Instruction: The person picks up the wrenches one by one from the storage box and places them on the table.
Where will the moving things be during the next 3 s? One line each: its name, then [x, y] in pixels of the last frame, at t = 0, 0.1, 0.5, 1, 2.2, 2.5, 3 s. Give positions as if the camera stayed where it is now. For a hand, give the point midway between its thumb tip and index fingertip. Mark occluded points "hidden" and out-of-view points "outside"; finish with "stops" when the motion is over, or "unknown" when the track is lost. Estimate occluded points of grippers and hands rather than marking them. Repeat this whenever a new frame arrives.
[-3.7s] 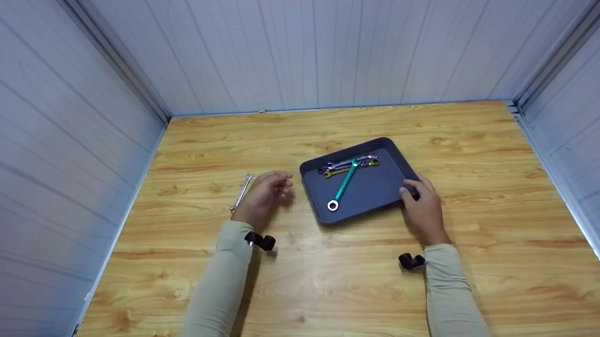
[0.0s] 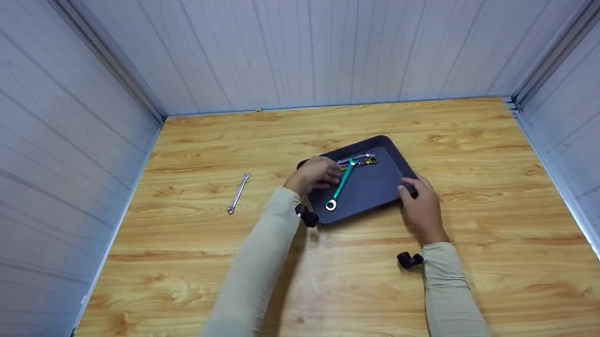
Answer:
left hand: [337, 167] [337, 168] [339, 172] [339, 174] [338, 176] [339, 176] [341, 181]

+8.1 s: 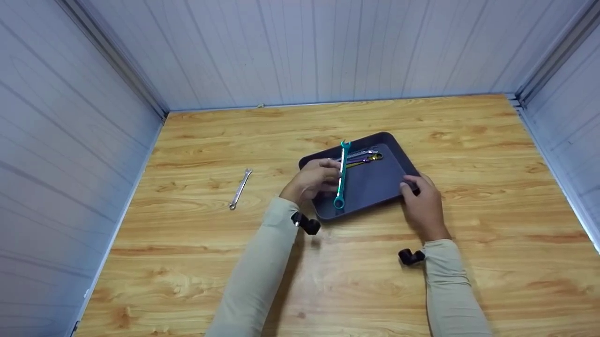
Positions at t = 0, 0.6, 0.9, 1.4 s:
green ratchet wrench: [343, 173] [341, 173] [340, 174] [331, 175]

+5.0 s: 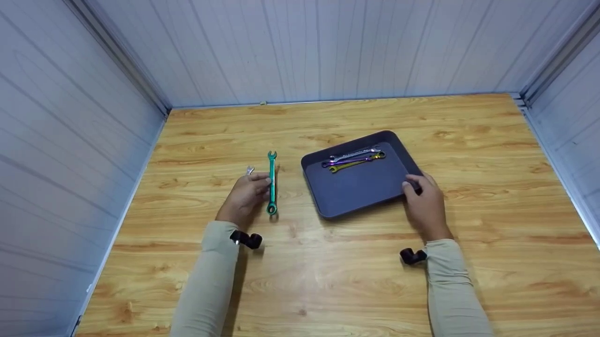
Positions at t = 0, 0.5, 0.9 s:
green ratchet wrench: [272, 183] [265, 182] [259, 184]
left hand: [269, 177] [260, 177] [255, 177]

